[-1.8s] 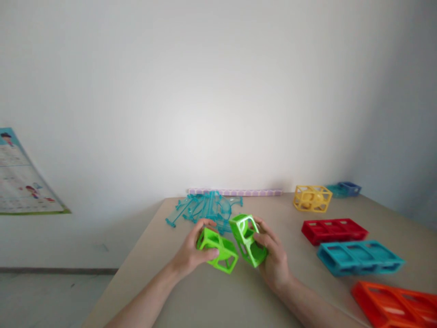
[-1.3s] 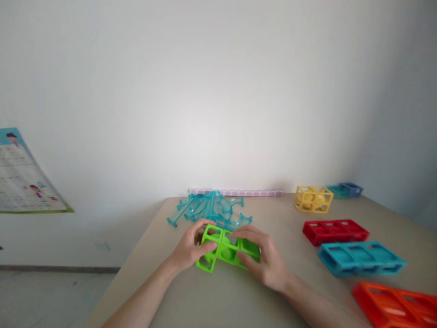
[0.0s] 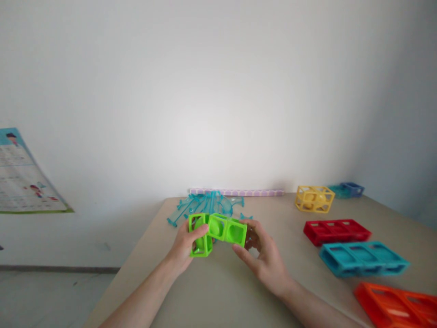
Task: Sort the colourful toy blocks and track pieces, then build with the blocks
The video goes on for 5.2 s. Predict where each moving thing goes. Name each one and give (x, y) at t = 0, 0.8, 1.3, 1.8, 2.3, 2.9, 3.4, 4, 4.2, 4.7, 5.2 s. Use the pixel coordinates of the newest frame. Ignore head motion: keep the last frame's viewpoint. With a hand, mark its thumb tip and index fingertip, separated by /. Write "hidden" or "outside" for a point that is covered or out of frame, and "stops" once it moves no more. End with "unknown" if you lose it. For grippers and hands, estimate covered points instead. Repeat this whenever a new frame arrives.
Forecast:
green double cube block: (199, 235) (200, 233) (210, 237) (211, 243) (214, 248) (213, 248) (213, 248) (212, 248) (213, 248) (212, 247) (207, 241)
green cube block: (218, 227) (214, 216) (224, 222) (228, 225) (232, 242) (231, 243) (231, 243) (231, 243) (231, 243) (231, 243) (225, 230)
green cube block: (236, 233) (240, 229) (229, 239) (232, 250) (233, 263) (230, 264) (230, 264) (229, 264) (230, 264) (229, 264) (227, 253)
left hand: (210, 226)/(208, 218) (207, 223)/(204, 217) (219, 234)/(212, 221) (219, 243)/(210, 214) (223, 264)/(216, 217) (221, 265)/(214, 216) (221, 264)/(213, 215) (220, 265)/(212, 213) (221, 264)/(212, 213) (222, 260)/(211, 212) (216, 243)/(206, 209)
right hand: (236, 245)/(241, 224) (240, 236)/(238, 222) (229, 254)/(229, 226) (230, 250)/(232, 223) (232, 264)/(230, 240) (232, 261)/(230, 236) (232, 261)/(230, 237) (236, 261)/(231, 233) (236, 261)/(231, 233) (235, 260)/(232, 231) (235, 247)/(238, 221)

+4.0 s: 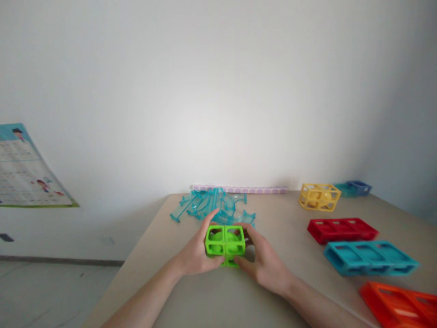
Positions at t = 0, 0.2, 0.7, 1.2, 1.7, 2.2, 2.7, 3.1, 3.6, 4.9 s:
green double cube block: (216, 244) (216, 244) (215, 243) (210, 237) (212, 241) (226, 247) (225, 249) (226, 248) (216, 233) (276, 194)
green cube block: (235, 240) (235, 240) (234, 239) (228, 226) (229, 228) (246, 243) (247, 243) (247, 243) (230, 217) (276, 191)
green cube block: (233, 261) (233, 260) (232, 260) (230, 250) (233, 253) (244, 265) (244, 264) (244, 264) (238, 238) (279, 204)
left hand: (223, 261)/(216, 209) (225, 260)/(216, 210) (226, 256)/(215, 209) (220, 239)/(209, 206) (221, 243)/(212, 207) (227, 258)/(228, 222) (227, 266)/(236, 242) (228, 263)/(237, 242) (216, 231)/(209, 215) (222, 245)/(226, 220)
right hand: (239, 257)/(234, 230) (239, 258)/(234, 230) (239, 257)/(235, 228) (239, 243)/(242, 218) (239, 241)/(244, 217) (239, 249)/(245, 218) (239, 250)/(243, 219) (240, 250)/(242, 219) (241, 243)/(245, 215) (271, 205)/(278, 201)

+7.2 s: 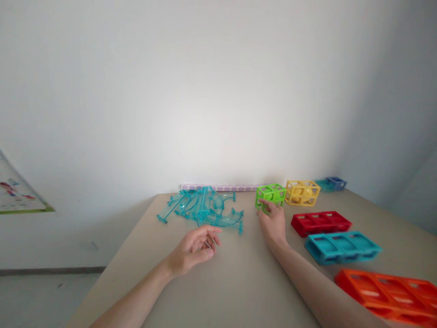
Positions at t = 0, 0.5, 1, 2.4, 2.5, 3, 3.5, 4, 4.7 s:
clear teal straight track piece: (172, 207) (172, 207) (172, 207) (173, 197) (174, 198) (174, 201) (172, 199) (182, 203) (192, 217)
clear teal straight track piece: hidden hidden hidden (217, 220) (217, 220) (210, 209) (205, 208) (206, 207) (210, 217)
left hand: (213, 253)/(221, 233) (213, 254)/(221, 234) (187, 219)/(190, 212) (170, 205)/(171, 205) (171, 205)/(172, 205) (177, 210)/(177, 208) (179, 206)/(179, 203) (189, 210)/(192, 211) (206, 227)/(206, 221)
right hand: (260, 210)/(259, 200) (255, 214)/(257, 200) (254, 215)/(252, 205) (232, 224)/(231, 218) (231, 223)/(230, 215) (207, 215)/(205, 209) (212, 215)/(210, 214) (210, 231)/(210, 231) (207, 227)/(211, 219)

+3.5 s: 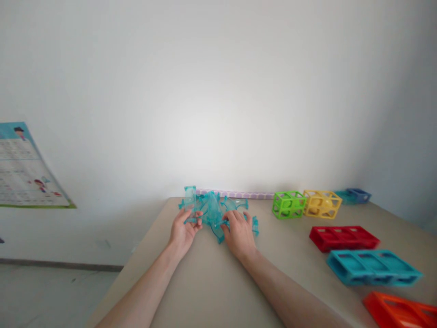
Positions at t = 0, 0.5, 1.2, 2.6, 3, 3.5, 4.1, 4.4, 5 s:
clear teal straight track piece: (190, 203) (202, 209) (213, 223) (215, 238) (216, 240) (210, 244) (209, 244) (209, 245) (217, 240)
clear teal straight track piece: (218, 214) (221, 213) (225, 224) (224, 237) (224, 238) (218, 244) (217, 244) (217, 245) (225, 238)
left hand: (193, 211)/(193, 208) (205, 216)/(208, 216) (222, 234)/(222, 228) (222, 245)/(213, 261) (221, 248)/(217, 251) (215, 235)/(212, 216) (215, 234)/(213, 219) (216, 239)/(213, 220) (222, 266)/(227, 239)
right hand: (226, 222)/(224, 221) (226, 238)/(226, 239) (223, 234)/(226, 226) (222, 238)/(228, 251) (222, 240)/(228, 249) (219, 248)/(227, 259) (218, 250)/(224, 262) (218, 251)/(226, 263) (226, 242)/(233, 254)

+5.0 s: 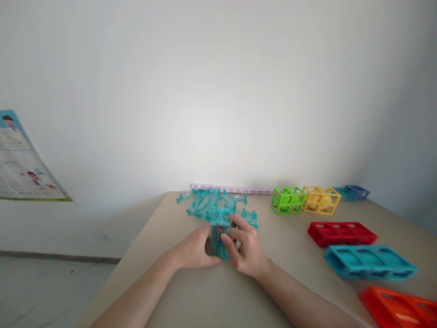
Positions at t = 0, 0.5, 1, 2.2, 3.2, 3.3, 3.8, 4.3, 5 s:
clear teal straight track piece: (216, 234) (220, 232) (258, 200) (280, 226) stops
clear teal straight track piece: (224, 232) (229, 230) (262, 197) (282, 222) stops
clear teal straight track piece: hidden hidden hidden (200, 202) (200, 202) (198, 202) (195, 196) (187, 193) (210, 223)
clear teal straight track piece: hidden hidden hidden (222, 216) (220, 215) (221, 215) (224, 213) (228, 203) (219, 221)
left hand: (220, 260)/(225, 233) (222, 260)/(226, 233) (225, 252)/(228, 223) (211, 230)/(216, 228) (200, 210)/(198, 215) (198, 209)/(196, 213) (191, 209)/(192, 204) (192, 213)/(190, 207) (219, 225)/(220, 224)
right hand: (225, 236)/(231, 249) (230, 235)/(232, 243) (262, 207)/(257, 199) (234, 227)/(225, 216) (234, 223)/(221, 216) (233, 223)/(221, 216) (233, 224)/(222, 218) (234, 214)/(233, 215) (223, 230)/(218, 211)

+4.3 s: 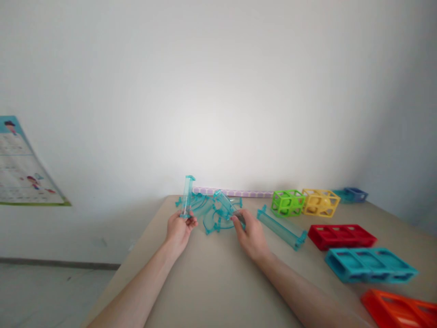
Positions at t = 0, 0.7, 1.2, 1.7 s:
clear teal straight track piece: (187, 197) (211, 227) (212, 232) (212, 236)
clear teal straight track piece: (229, 207) (220, 225) (219, 231) (219, 235)
left hand: (192, 217)/(190, 211) (219, 229)/(221, 227) (208, 228)/(207, 206) (211, 228)/(210, 219)
right hand: (235, 217)/(233, 218) (223, 234)/(218, 215) (222, 240)/(220, 233) (219, 249)/(217, 238)

